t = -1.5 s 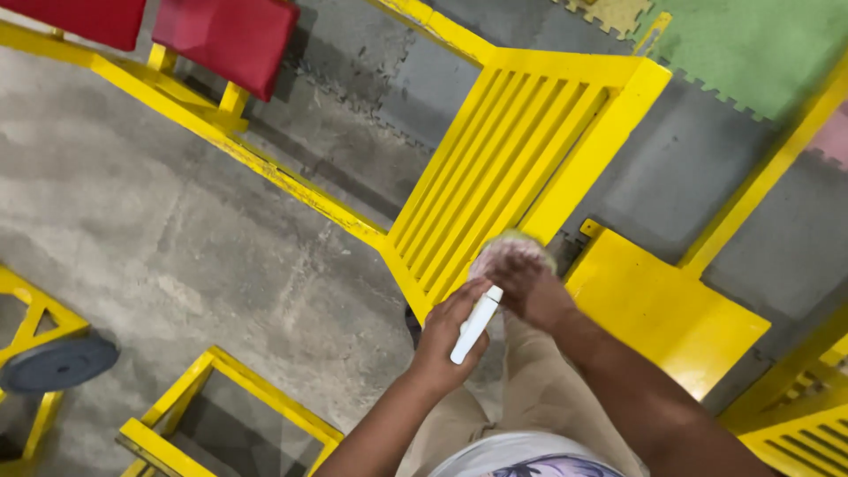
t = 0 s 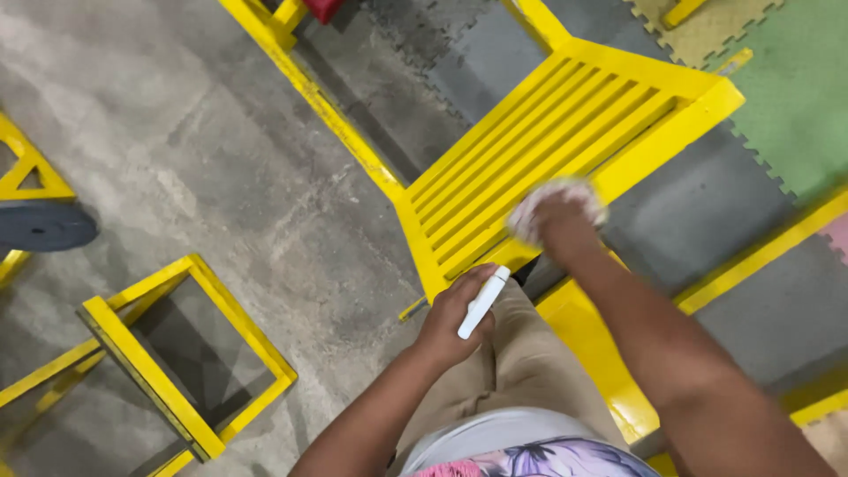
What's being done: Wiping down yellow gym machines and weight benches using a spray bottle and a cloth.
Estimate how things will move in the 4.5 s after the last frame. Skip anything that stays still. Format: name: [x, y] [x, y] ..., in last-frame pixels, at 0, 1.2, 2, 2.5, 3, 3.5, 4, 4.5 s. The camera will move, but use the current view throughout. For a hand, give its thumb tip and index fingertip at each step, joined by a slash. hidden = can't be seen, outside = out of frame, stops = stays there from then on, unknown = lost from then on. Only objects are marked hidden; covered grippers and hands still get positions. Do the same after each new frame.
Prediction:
spray bottle with white trigger head: [482, 303] [490, 234] [497, 236] [499, 251] [504, 249] [507, 250] stops
round checkered cleaning cloth: [558, 212] [659, 81] [618, 143] [622, 155] [672, 143] [602, 146] [526, 202] [625, 157]
left hand: [486, 316]/[493, 267] [502, 234]/[499, 210] [508, 237]/[489, 203] [513, 240]/[480, 210] [515, 243]/[488, 212] [517, 246]/[490, 213] [525, 253]/[505, 224] [522, 248]/[501, 219]
right hand: [547, 233]/[540, 221] [664, 103]/[657, 67] [586, 171]/[582, 148] [606, 151]/[594, 157] [630, 154]/[646, 134] [582, 163]/[581, 143] [513, 223]/[506, 205] [589, 157]/[601, 141]

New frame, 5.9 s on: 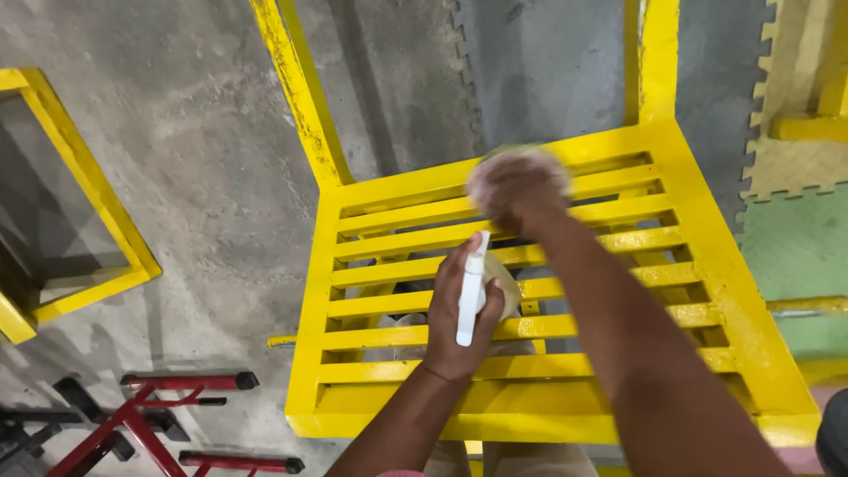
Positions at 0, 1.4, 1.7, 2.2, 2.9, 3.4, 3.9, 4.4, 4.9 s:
spray bottle with white trigger head: [480, 289] [409, 320] [406, 323] [393, 327] [408, 339] [404, 344] [397, 354] [377, 359] [364, 352]
round checkered cleaning cloth: [519, 183] [694, 206] [644, 239] [649, 258] [522, 299] [773, 166] [669, 202] [557, 276] [488, 281]
left hand: [494, 286]/[477, 238] [426, 311]/[402, 274] [427, 312]/[399, 268] [417, 316]/[389, 272] [433, 331]/[412, 284] [426, 338]/[407, 292] [422, 344]/[405, 294] [402, 347]/[374, 305] [390, 341]/[352, 308]
right hand: [495, 192]/[497, 183] [677, 213]/[692, 201] [606, 246]/[607, 231] [614, 272]/[598, 263] [501, 312]/[500, 287] [731, 158]/[770, 137] [644, 197]/[721, 192] [518, 286]/[523, 280] [454, 295]/[455, 284]

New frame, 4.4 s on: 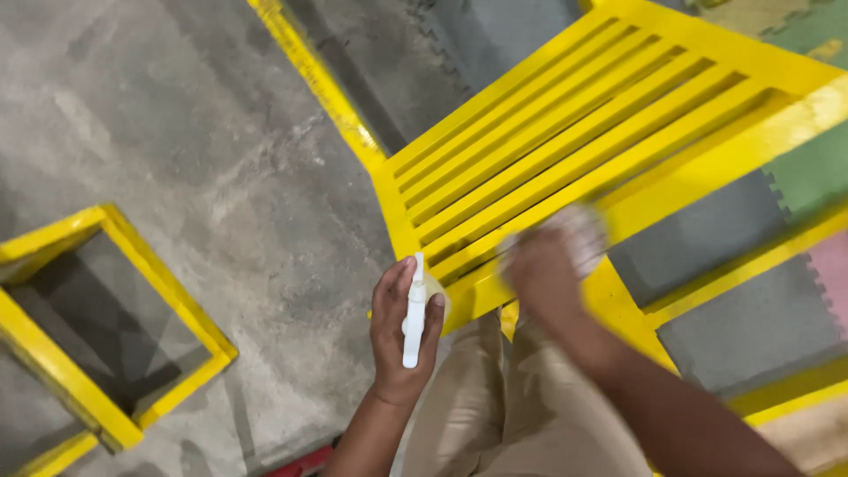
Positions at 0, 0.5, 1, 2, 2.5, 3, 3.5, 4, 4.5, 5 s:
spray bottle with white trigger head: [419, 307] [407, 300] [438, 298] [442, 284] [453, 283] [458, 283] [452, 287] [454, 287] [451, 294] [455, 288]
round checkered cleaning cloth: [556, 245] [498, 254] [719, 181] [487, 267] [658, 230] [576, 228] [601, 238] [583, 231] [556, 243] [567, 212]
left hand: [438, 297]/[413, 260] [428, 291]/[396, 260] [458, 292]/[436, 253] [457, 272]/[432, 237] [470, 276]/[452, 236] [474, 273]/[454, 234] [469, 277]/[447, 239] [471, 278]/[444, 243] [470, 287]/[446, 252] [474, 282]/[450, 246]
right hand: [523, 257]/[527, 253] [469, 269]/[468, 261] [678, 185]/[687, 193] [451, 288]/[443, 268] [641, 205]/[624, 212] [540, 237]/[547, 229] [572, 246]/[572, 233] [550, 238]/[552, 225] [544, 251]/[531, 234] [532, 214]/[532, 202]

